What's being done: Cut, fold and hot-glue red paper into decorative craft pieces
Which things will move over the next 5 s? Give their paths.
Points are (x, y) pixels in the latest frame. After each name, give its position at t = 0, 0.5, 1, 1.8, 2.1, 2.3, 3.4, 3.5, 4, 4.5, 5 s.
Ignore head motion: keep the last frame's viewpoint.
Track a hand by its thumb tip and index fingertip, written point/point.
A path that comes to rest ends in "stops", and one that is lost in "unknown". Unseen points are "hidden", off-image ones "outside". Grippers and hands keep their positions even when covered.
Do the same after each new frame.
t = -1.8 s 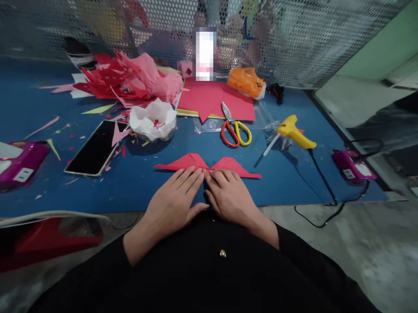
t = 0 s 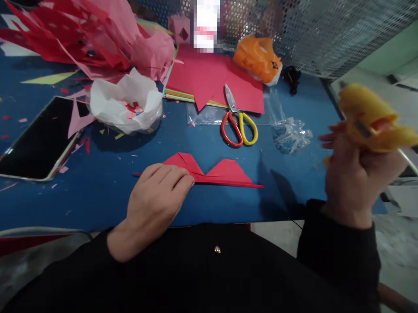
folded red paper piece: (204, 177) (205, 179) (205, 181) (206, 179) (206, 179) (206, 179) (207, 179) (207, 179) (207, 177) (219, 171) (231, 165)
yellow hot glue gun: (372, 120) (261, 209) (247, 206) (246, 206) (249, 207) (249, 208) (255, 209) (259, 209) (270, 205) (296, 202) (294, 206)
left hand: (190, 180)/(192, 183) (190, 185)/(197, 186) (189, 186)/(197, 185) (188, 186)/(201, 179) (188, 186)/(201, 178) (189, 186)/(202, 177) (193, 186)/(200, 179) (192, 185)/(200, 178) (200, 177)/(199, 172) (217, 184)/(220, 180) (232, 178)/(233, 183)
right hand: (338, 138)/(326, 122) (247, 215)/(246, 211) (236, 211)/(239, 212) (235, 211)/(240, 215) (237, 210)/(245, 217) (238, 211)/(249, 219) (245, 213)/(254, 219) (248, 213)/(254, 216) (256, 211)/(255, 209) (280, 208)/(276, 209) (282, 213)/(285, 216)

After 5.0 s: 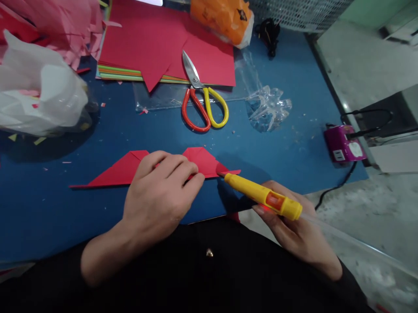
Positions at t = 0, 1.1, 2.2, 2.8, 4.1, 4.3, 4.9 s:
folded red paper piece: (193, 159) (191, 157) (190, 156) (191, 156) (150, 183) (148, 184) (145, 191)
yellow hot glue gun: (266, 197) (274, 198) (276, 200) (284, 202) (144, 218) (143, 218) (148, 217)
left hand: (194, 174)/(198, 180) (195, 175)/(203, 180) (195, 174)/(200, 181) (201, 181)/(204, 175) (82, 213)/(93, 206) stops
right hand: (254, 206)/(258, 208) (264, 206)/(272, 214) (266, 206)/(274, 212) (265, 212)/(260, 206) (130, 229)/(144, 228) (128, 227)/(147, 232) (134, 227)/(147, 227)

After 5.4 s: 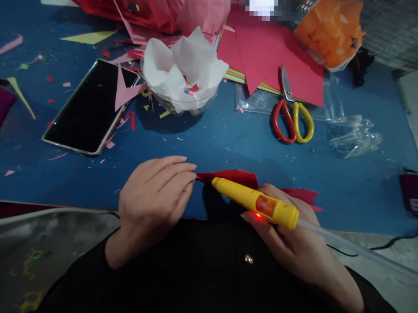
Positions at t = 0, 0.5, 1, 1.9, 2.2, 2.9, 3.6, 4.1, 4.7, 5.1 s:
folded red paper piece: (248, 180) (254, 174) (254, 179) (254, 173) (254, 173) (254, 179) (255, 180) (250, 171) (247, 170) (251, 173)
yellow hot glue gun: (258, 203) (265, 200) (261, 202) (279, 203) (270, 202) (266, 203) (271, 205) (297, 206) (399, 123) (389, 132)
left hand: (188, 180)/(197, 177) (190, 180)/(197, 179) (189, 180)/(198, 179) (189, 178)/(198, 179) (191, 181)/(202, 180) (192, 181)/(208, 182) (192, 181)/(206, 183) (194, 180)/(203, 179) (186, 170)/(193, 168) (191, 170)/(195, 169)
right hand: (246, 207)/(258, 218) (252, 205)/(260, 213) (248, 207)/(254, 212) (261, 207)/(264, 211) (255, 207)/(265, 215) (254, 208)/(262, 217) (257, 209)/(267, 219) (272, 215)/(271, 215) (388, 135)/(386, 128) (385, 145)/(411, 125)

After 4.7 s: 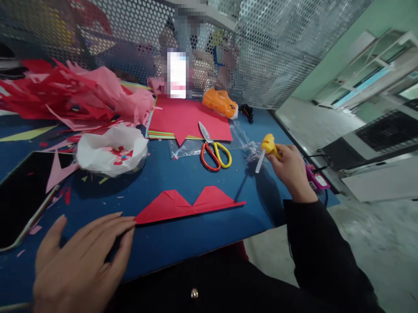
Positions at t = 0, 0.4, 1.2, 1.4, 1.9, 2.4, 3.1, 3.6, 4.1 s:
left hand: (127, 231)/(137, 224) (132, 228)/(138, 225) (182, 213)/(183, 219) (182, 210)/(185, 212) (207, 240)/(201, 216) (209, 242)/(202, 216) (207, 242)/(204, 214) (184, 258)/(178, 222) (154, 240)/(157, 218)
right hand: (270, 153)/(269, 149) (272, 159)/(277, 145) (209, 207)/(210, 213) (207, 205)/(208, 209) (217, 206)/(216, 205) (206, 245)/(201, 216) (240, 230)/(243, 201) (210, 241)/(206, 211) (215, 222)/(203, 213)

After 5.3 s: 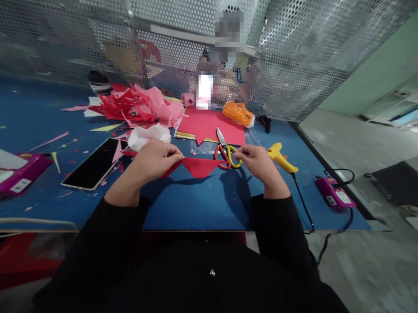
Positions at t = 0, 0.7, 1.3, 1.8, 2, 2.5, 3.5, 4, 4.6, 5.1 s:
folded red paper piece: (196, 166) (203, 170) (207, 163) (209, 172) (206, 167) (214, 167) (202, 183) (202, 181) (201, 176) (200, 176)
left hand: (183, 155)/(181, 163) (194, 158)/(191, 168) (200, 151)/(201, 149) (199, 161)/(196, 169) (196, 155)/(193, 164) (206, 159)/(204, 164) (193, 207)/(202, 201) (198, 205)/(200, 204) (199, 197)/(195, 201) (199, 195)/(195, 199)
right hand: (234, 153)/(236, 159) (220, 159)/(223, 167) (222, 157)/(223, 165) (222, 165)/(225, 173) (256, 162)/(257, 169) (238, 163)/(240, 169) (211, 205)/(207, 199) (211, 200)/(207, 203) (210, 196)/(210, 199) (210, 195)/(212, 199)

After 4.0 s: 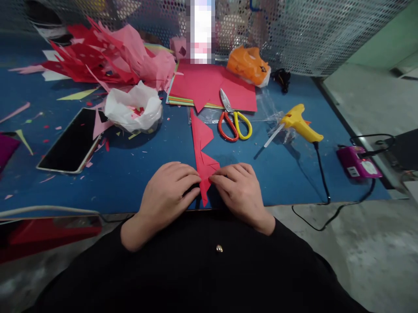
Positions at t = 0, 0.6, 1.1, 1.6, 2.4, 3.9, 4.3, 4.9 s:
left hand: (200, 184)/(203, 182) (200, 175)/(196, 180) (200, 173)/(196, 177) (201, 174)/(195, 177) (202, 177)/(204, 174) (206, 199)/(204, 177) stops
right hand: (215, 177)/(210, 181) (213, 173)/(213, 176) (213, 172)/(215, 176) (213, 172)/(216, 176) (212, 171)/(216, 177) (215, 201)/(211, 179) stops

